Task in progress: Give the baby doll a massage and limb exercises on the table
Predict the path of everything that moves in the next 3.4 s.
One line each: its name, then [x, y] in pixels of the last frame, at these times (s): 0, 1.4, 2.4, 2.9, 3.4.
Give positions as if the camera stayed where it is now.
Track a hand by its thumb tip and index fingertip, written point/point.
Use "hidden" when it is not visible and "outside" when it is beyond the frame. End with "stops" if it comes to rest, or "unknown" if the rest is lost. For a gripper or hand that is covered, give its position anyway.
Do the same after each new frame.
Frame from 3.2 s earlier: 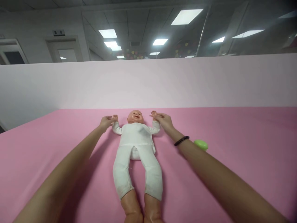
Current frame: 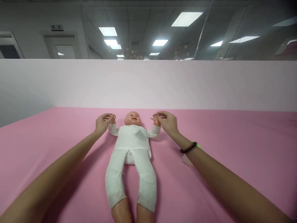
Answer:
left hand: [113, 118]/[113, 117] [110, 147]/[103, 152] [108, 163]/[116, 154] [96, 209]/[91, 195] [103, 175]/[98, 163]

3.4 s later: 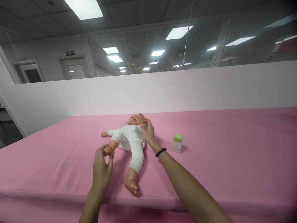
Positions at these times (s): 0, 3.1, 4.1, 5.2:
left hand: [113, 152]/[109, 147] [106, 163]/[103, 162] [106, 166]/[103, 164] [108, 156]/[107, 154]
right hand: [143, 126]/[144, 119] [155, 125]/[159, 123] stops

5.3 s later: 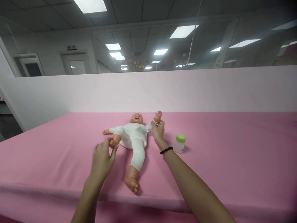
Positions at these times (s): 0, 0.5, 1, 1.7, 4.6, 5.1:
left hand: [116, 145]/[114, 144] [116, 150]/[114, 149] [107, 171]/[108, 164] [111, 126]/[106, 127] [113, 124]/[110, 124] [121, 126]/[118, 124]
right hand: [152, 122]/[156, 120] [151, 123]/[155, 121] [155, 128]/[166, 125] [132, 181]/[138, 173] [150, 172]/[146, 164] [139, 160]/[136, 153]

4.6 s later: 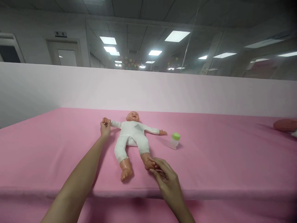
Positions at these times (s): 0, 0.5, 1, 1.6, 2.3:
left hand: [111, 121]/[108, 122] [119, 123]/[117, 122] [121, 125]/[118, 121] unknown
right hand: [152, 167]/[148, 160] [142, 156]/[139, 150] [139, 151]/[134, 144] [151, 171]/[147, 164] [147, 168]/[144, 161]

